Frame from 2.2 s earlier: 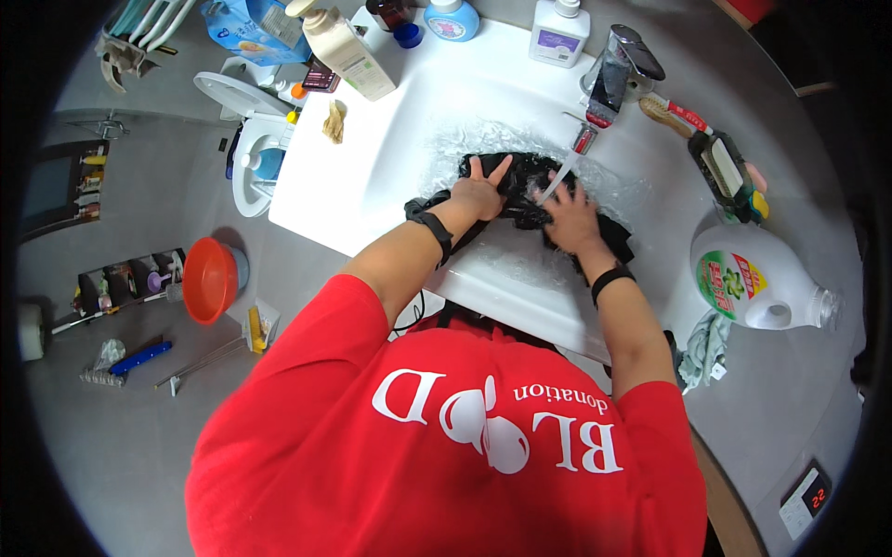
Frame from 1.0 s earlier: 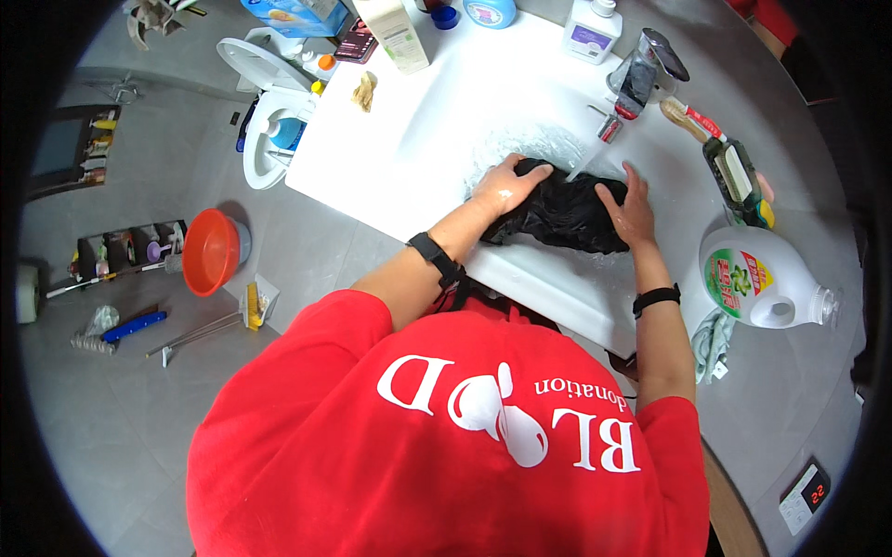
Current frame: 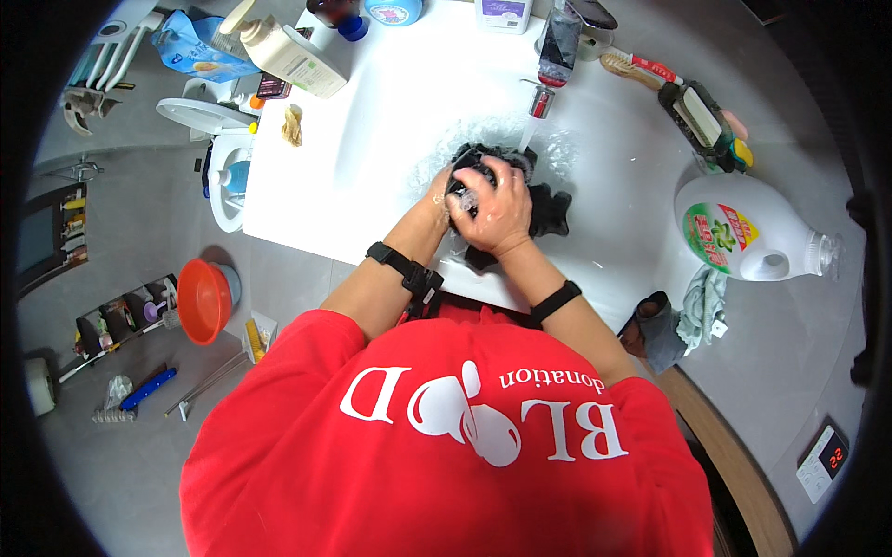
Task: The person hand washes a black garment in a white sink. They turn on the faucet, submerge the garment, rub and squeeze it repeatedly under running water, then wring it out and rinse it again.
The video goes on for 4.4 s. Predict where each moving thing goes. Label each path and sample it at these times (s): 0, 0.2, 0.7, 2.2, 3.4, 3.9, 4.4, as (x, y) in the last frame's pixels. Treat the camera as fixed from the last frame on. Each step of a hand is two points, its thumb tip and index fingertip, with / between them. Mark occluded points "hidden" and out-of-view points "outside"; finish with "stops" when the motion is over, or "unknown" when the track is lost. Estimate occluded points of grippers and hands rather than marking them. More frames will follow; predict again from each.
black garment: (505, 198) (493, 205) (496, 179) (517, 191) (507, 188) (527, 203) (498, 167)
left hand: (480, 157)/(500, 157) (480, 171)/(480, 155) (480, 196)/(475, 154) (512, 280)/(543, 231) (474, 135)/(514, 146) (494, 171)/(499, 170) (484, 172)/(462, 138)
right hand: (454, 196)/(459, 173) (501, 173)/(505, 157) (499, 205)/(504, 163) (545, 125)/(517, 141) (495, 246)/(471, 215) (548, 157)/(545, 166) (523, 205)/(506, 164)

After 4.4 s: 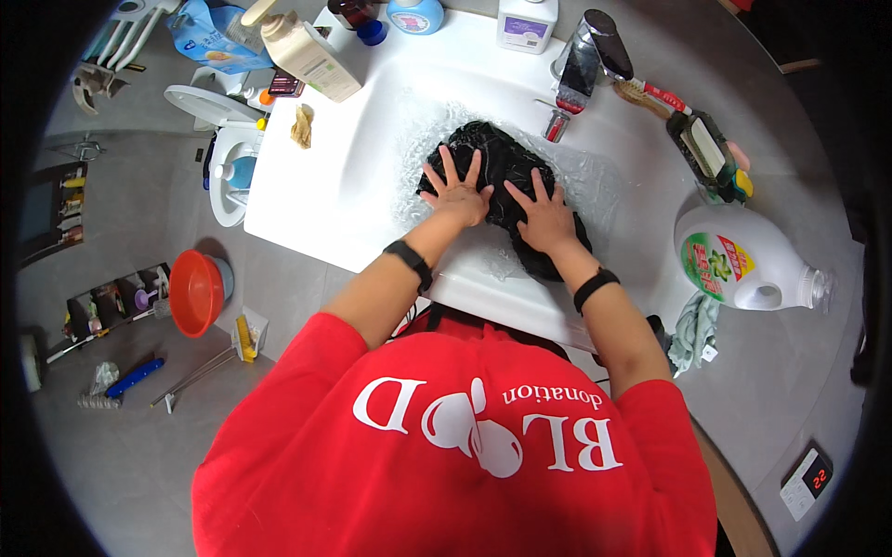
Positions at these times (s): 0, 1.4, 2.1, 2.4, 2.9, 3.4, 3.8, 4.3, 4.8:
black garment: (503, 184) (504, 221) (506, 184) (501, 184) (499, 192) (484, 208) (516, 210) (498, 177) (507, 186)
left hand: (489, 188)/(470, 152) (501, 190)/(509, 190) (484, 196)/(479, 175) (483, 154)/(452, 147) (478, 156)/(503, 163) (488, 149)/(496, 161) (479, 167)/(453, 166) (514, 198)/(497, 156) (491, 209)/(482, 165)
right hand: (525, 222)/(512, 181) (515, 172)/(524, 179) (506, 205)/(507, 177) (514, 171)/(523, 159) (461, 239)/(458, 221) (484, 168)/(499, 166) (551, 164)/(557, 170) (516, 199)/(530, 158) (547, 215)/(561, 199)

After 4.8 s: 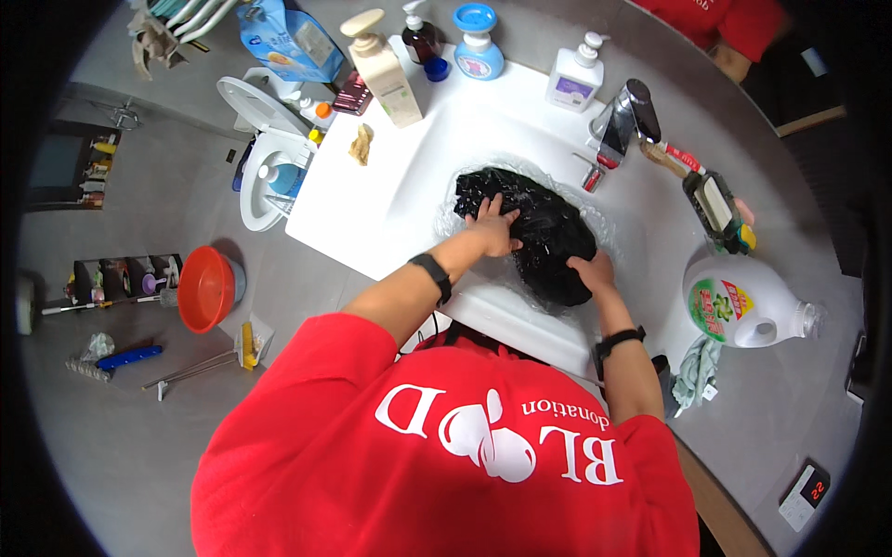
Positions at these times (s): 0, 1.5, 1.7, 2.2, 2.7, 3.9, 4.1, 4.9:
black garment: (537, 230) (534, 241) (525, 243) (535, 241) (540, 260) (545, 238) (571, 234) (536, 238)
left hand: (521, 249)/(516, 208) (511, 218)/(494, 180) (510, 241)/(512, 195) (525, 188)/(545, 204) (536, 234)/(539, 223) (542, 262)/(557, 192) (576, 231)/(578, 188) (547, 279)/(538, 237)
right hand: (570, 260)/(583, 246) (561, 248)/(598, 212) (553, 269)/(546, 231) (510, 269)/(508, 242) (567, 218)/(571, 215) (561, 260)/(573, 225) (584, 243)/(602, 195) (574, 280)/(578, 254)

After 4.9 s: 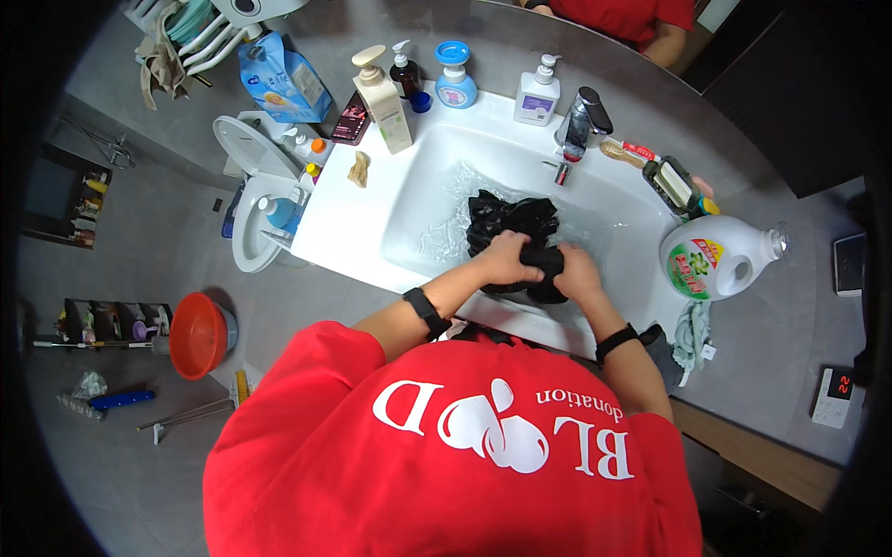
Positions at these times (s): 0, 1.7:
black garment: (521, 240) (508, 202)
left hand: (537, 272)/(522, 239) (517, 212)/(515, 194)
right hand: (561, 272)/(561, 249) (540, 216)/(512, 216)

